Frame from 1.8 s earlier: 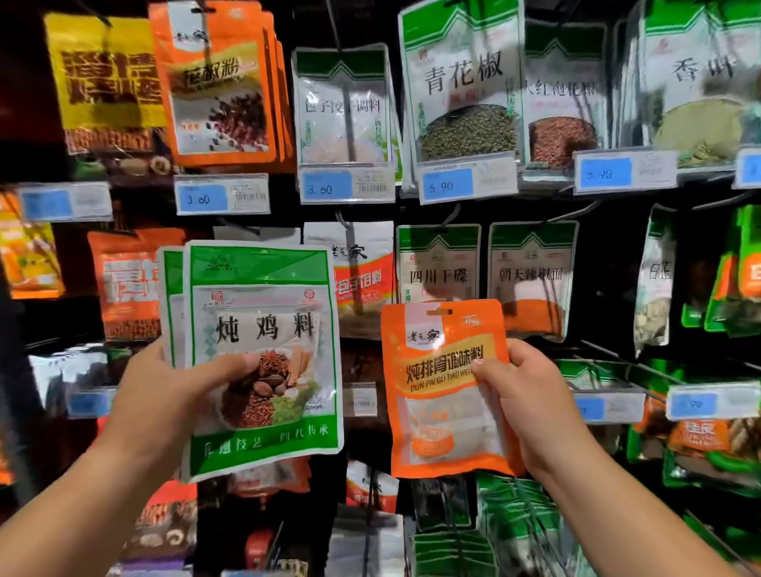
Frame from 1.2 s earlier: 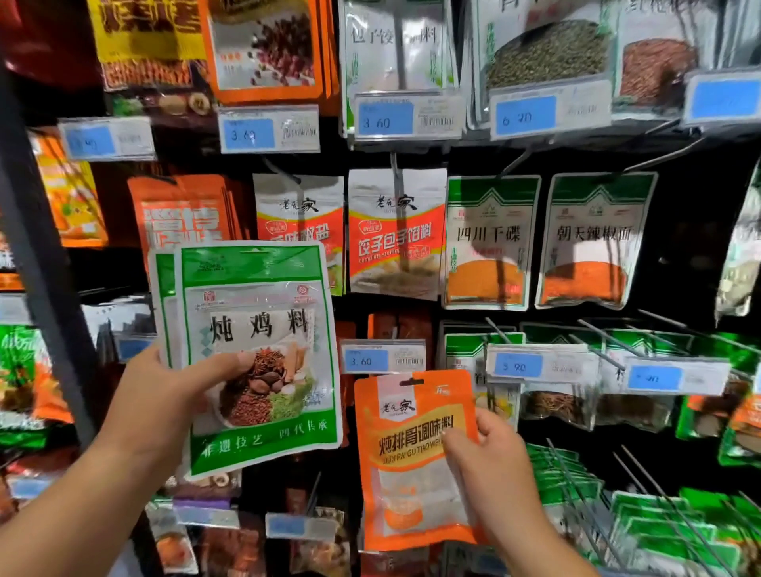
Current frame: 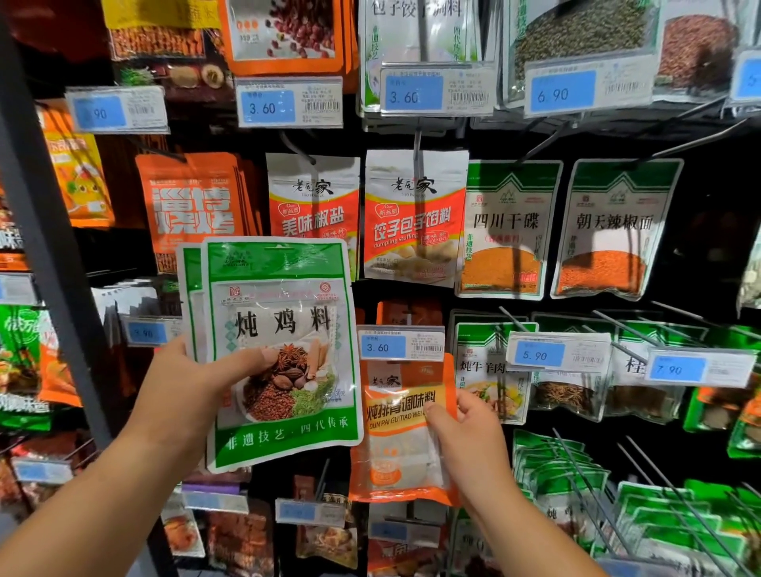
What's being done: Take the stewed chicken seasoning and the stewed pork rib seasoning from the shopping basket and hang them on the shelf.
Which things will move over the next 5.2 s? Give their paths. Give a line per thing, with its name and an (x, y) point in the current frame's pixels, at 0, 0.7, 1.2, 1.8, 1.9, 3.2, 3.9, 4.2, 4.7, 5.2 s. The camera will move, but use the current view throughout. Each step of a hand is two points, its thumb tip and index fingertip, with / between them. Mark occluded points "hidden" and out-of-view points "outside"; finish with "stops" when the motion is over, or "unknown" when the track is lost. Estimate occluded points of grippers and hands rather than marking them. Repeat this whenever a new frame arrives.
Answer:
orange pork rib seasoning packet: (402, 428) (404, 432) (412, 418) (427, 405) (428, 396) stops
green and white chicken seasoning packet: (282, 351) (291, 337) (299, 335) (331, 344) (342, 347) (651, 468) (640, 551) outside outside outside
green and white chicken seasoning packet: (259, 355) (268, 340) (277, 338) (309, 347) (320, 348) (539, 444) (536, 513) (521, 518) (516, 516) (531, 510)
left hand: (273, 369)/(255, 327) (293, 352)/(261, 317) (290, 345)/(272, 321) (325, 357)/(314, 325) (335, 361)/(326, 329) (562, 456)/(555, 437) (541, 523)/(546, 498) (525, 528)/(529, 504) (516, 526)/(526, 503) (530, 516)/(537, 492)
right hand: (422, 399)/(425, 413) (427, 409)/(432, 419) (437, 397)/(436, 409) (435, 383)/(445, 399) (447, 385)/(452, 400) (688, 488)/(683, 461) (669, 568)/(662, 529) outside outside outside

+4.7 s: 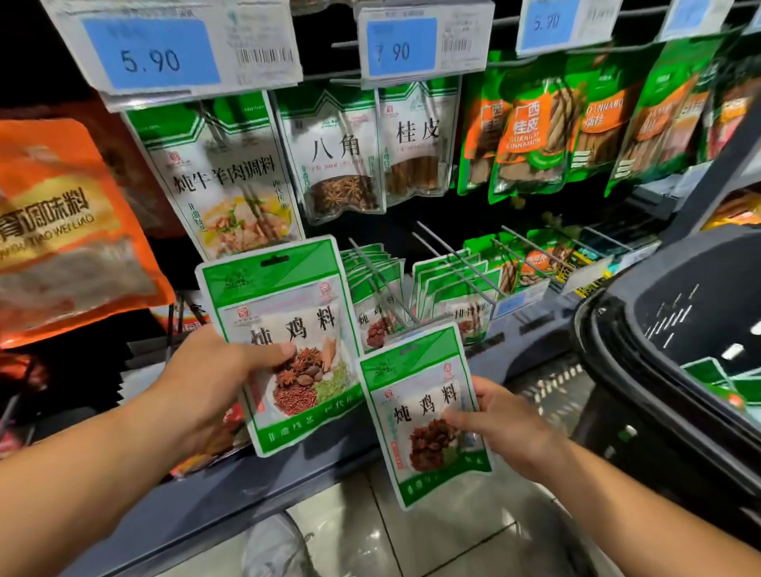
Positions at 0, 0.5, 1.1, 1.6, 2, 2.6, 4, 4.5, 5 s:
green and white chicken seasoning packet: (426, 413) (434, 415) (426, 390) (432, 412) (439, 401) (425, 391) (417, 366) (408, 348) (395, 325)
green and white chicken seasoning packet: (289, 345) (301, 331) (303, 316) (302, 315) (304, 313) (307, 317) (307, 324) (374, 377) (429, 414)
left hand: (291, 355)/(298, 326) (301, 338)/(305, 308) (308, 324)/(311, 295) (306, 322)/(306, 299) (306, 321)/(308, 292) (309, 328)/(312, 302) (305, 337)/(309, 303) (365, 380)/(373, 353) (419, 407)/(425, 408)
right hand: (438, 419)/(436, 395) (445, 413)/(440, 395) (435, 385)/(431, 366) (445, 402)/(437, 383) (452, 401)/(443, 380) (432, 382)/(429, 361) (417, 355)/(428, 341) (451, 359)/(436, 373) (467, 413)/(462, 413)

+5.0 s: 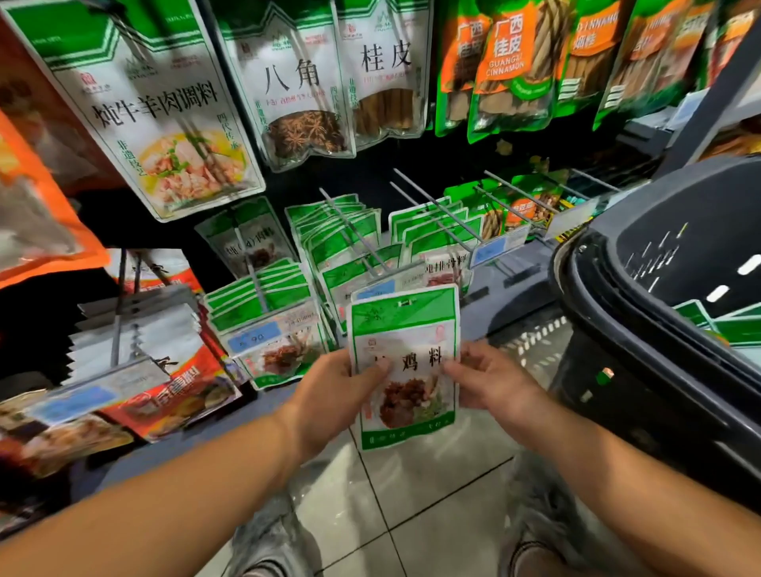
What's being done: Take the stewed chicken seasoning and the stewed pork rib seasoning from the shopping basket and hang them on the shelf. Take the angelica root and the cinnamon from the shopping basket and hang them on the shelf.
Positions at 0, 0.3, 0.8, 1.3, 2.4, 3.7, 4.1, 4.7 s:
green and white chicken seasoning packet: (404, 366) (405, 371) (385, 348) (385, 343) (383, 325) (380, 301) stops
green angelica root packet: hidden hidden hidden hidden hidden outside outside (679, 356)
left hand: (391, 359)/(398, 360) (375, 366)/(366, 388) (353, 340)/(356, 358) (351, 333)/(359, 345) (349, 315)/(354, 335) (403, 340)/(379, 304) (569, 282)/(544, 218) (753, 310)/(748, 253)
right hand: (444, 364)/(438, 364) (442, 363)/(437, 367) (415, 325)/(423, 343) (419, 327)/(418, 340) (418, 310)/(421, 328) (441, 312)/(447, 264) (696, 295)/(687, 228) (721, 391)/(710, 358)

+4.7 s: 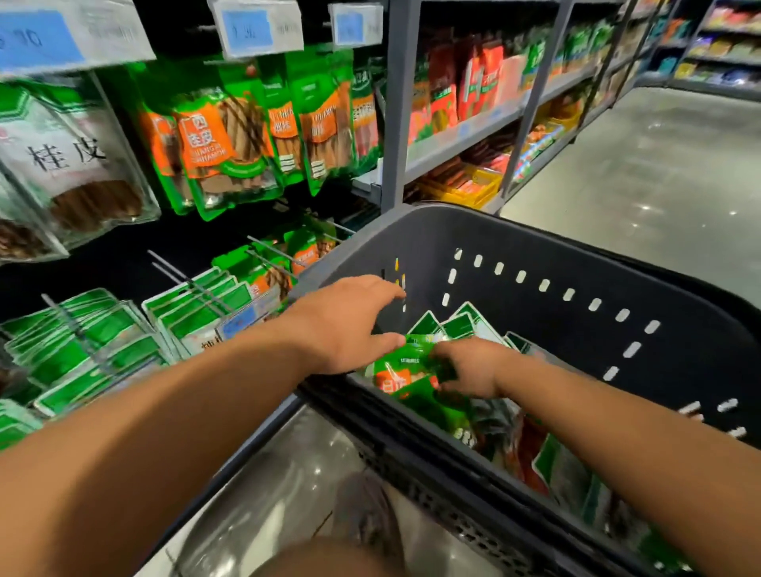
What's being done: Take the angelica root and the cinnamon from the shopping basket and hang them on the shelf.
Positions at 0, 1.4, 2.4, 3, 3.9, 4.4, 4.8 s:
green angelica root packet: (407, 369) (417, 325) (406, 306) (400, 308) (405, 314) (402, 306) (394, 284)
green angelica root packet: hidden (425, 394) (442, 395) (452, 333) (415, 317) (413, 308) (401, 284)
green angelica root packet: hidden hidden hidden (425, 412) (425, 412) (429, 401) (473, 345)
left hand: (406, 333)/(405, 287) (404, 318)/(394, 313) (390, 298)/(376, 299) (403, 305)/(392, 306) (392, 295)/(379, 305) (389, 289)/(383, 296) (376, 268)/(377, 272)
right hand: (438, 387)/(435, 359) (465, 300)/(464, 293) (467, 366)/(463, 363) (486, 287)/(482, 287) (448, 359)/(460, 348) (450, 371)/(457, 369) (494, 312)/(496, 310)

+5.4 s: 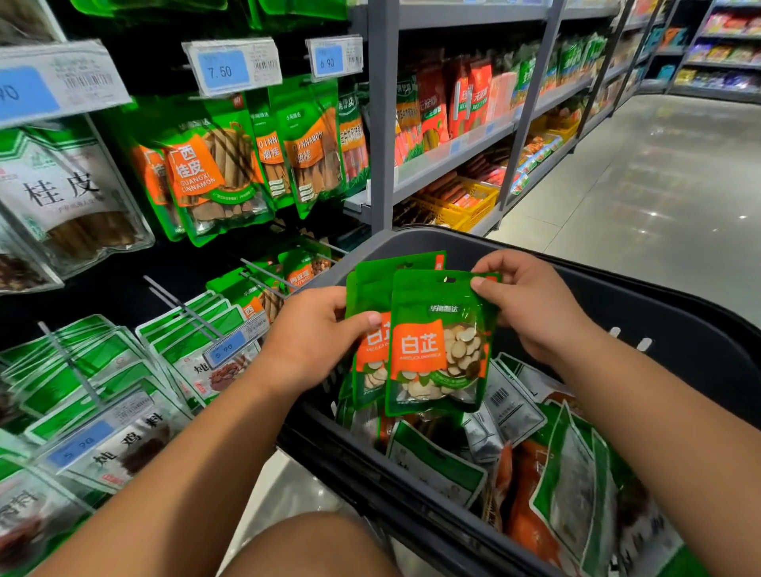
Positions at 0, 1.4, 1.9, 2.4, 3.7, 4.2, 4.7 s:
green angelica root packet: (378, 327) (386, 302) (363, 279) (358, 277) (331, 269) (358, 283) (319, 267)
green angelica root packet: (386, 324) (394, 302) (373, 277) (367, 273) (348, 261) (375, 277) (335, 259)
green angelica root packet: (440, 343) (407, 310) (388, 282) (384, 279) (367, 261) (390, 283) (352, 259)
green cinnamon packet: (407, 418) (407, 418) (407, 418) (408, 411) (518, 294) (488, 289) (491, 243)
left hand: (378, 313)/(385, 308) (400, 350)/(374, 288) (382, 323)/(353, 285) (382, 320)/(348, 278) (368, 303)/(327, 274) (381, 316)/(349, 282) (353, 294)/(325, 275)
right hand: (472, 284)/(469, 277) (416, 300)/(411, 280) (439, 338)/(444, 348) (457, 408)/(463, 412) (560, 236)/(549, 246) (511, 244)/(490, 257) (459, 292)/(448, 257)

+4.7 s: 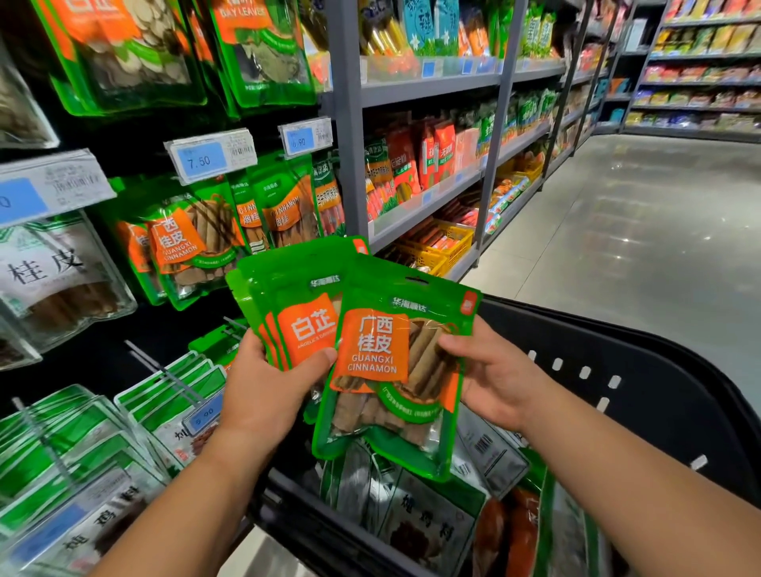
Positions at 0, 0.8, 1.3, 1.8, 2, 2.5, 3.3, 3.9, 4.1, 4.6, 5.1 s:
green angelica root packet: (295, 331) (245, 303) (148, 301) (32, 368) (4, 390) outside (110, 308) (97, 283) (88, 283) (87, 281) (76, 281)
green angelica root packet: (308, 326) (255, 298) (161, 296) (51, 360) (21, 382) (1, 376) (125, 303) (113, 279) (105, 277) (104, 276) (93, 275)
green angelica root packet: (323, 326) (273, 297) (183, 295) (75, 357) (49, 379) (29, 373) (145, 304) (134, 282) (128, 279) (127, 279) (118, 277)
green cinnamon packet: (396, 366) (444, 306) (406, 302) (273, 345) (236, 354) (205, 332) (245, 238) (240, 225) (242, 230) (241, 235) (224, 220)
left hand: (329, 355)/(301, 339) (290, 321)/(257, 311) (186, 331)/(154, 313) (78, 403)/(28, 369) (51, 427)/(2, 393) (31, 411)/outside (156, 355)/(106, 321) (133, 333)/(84, 289) (127, 331)/(77, 286) (125, 336)/(75, 288) (116, 333)/(67, 287)
right hand: (427, 349)/(417, 314) (445, 316)/(444, 296) (428, 288)/(419, 276) (334, 324)/(319, 318) (293, 327)/(287, 325) (255, 309)/(248, 312) (246, 244)/(245, 243) (245, 230)/(249, 236) (248, 234)/(251, 240) (257, 239)/(252, 238) (224, 223)/(233, 233)

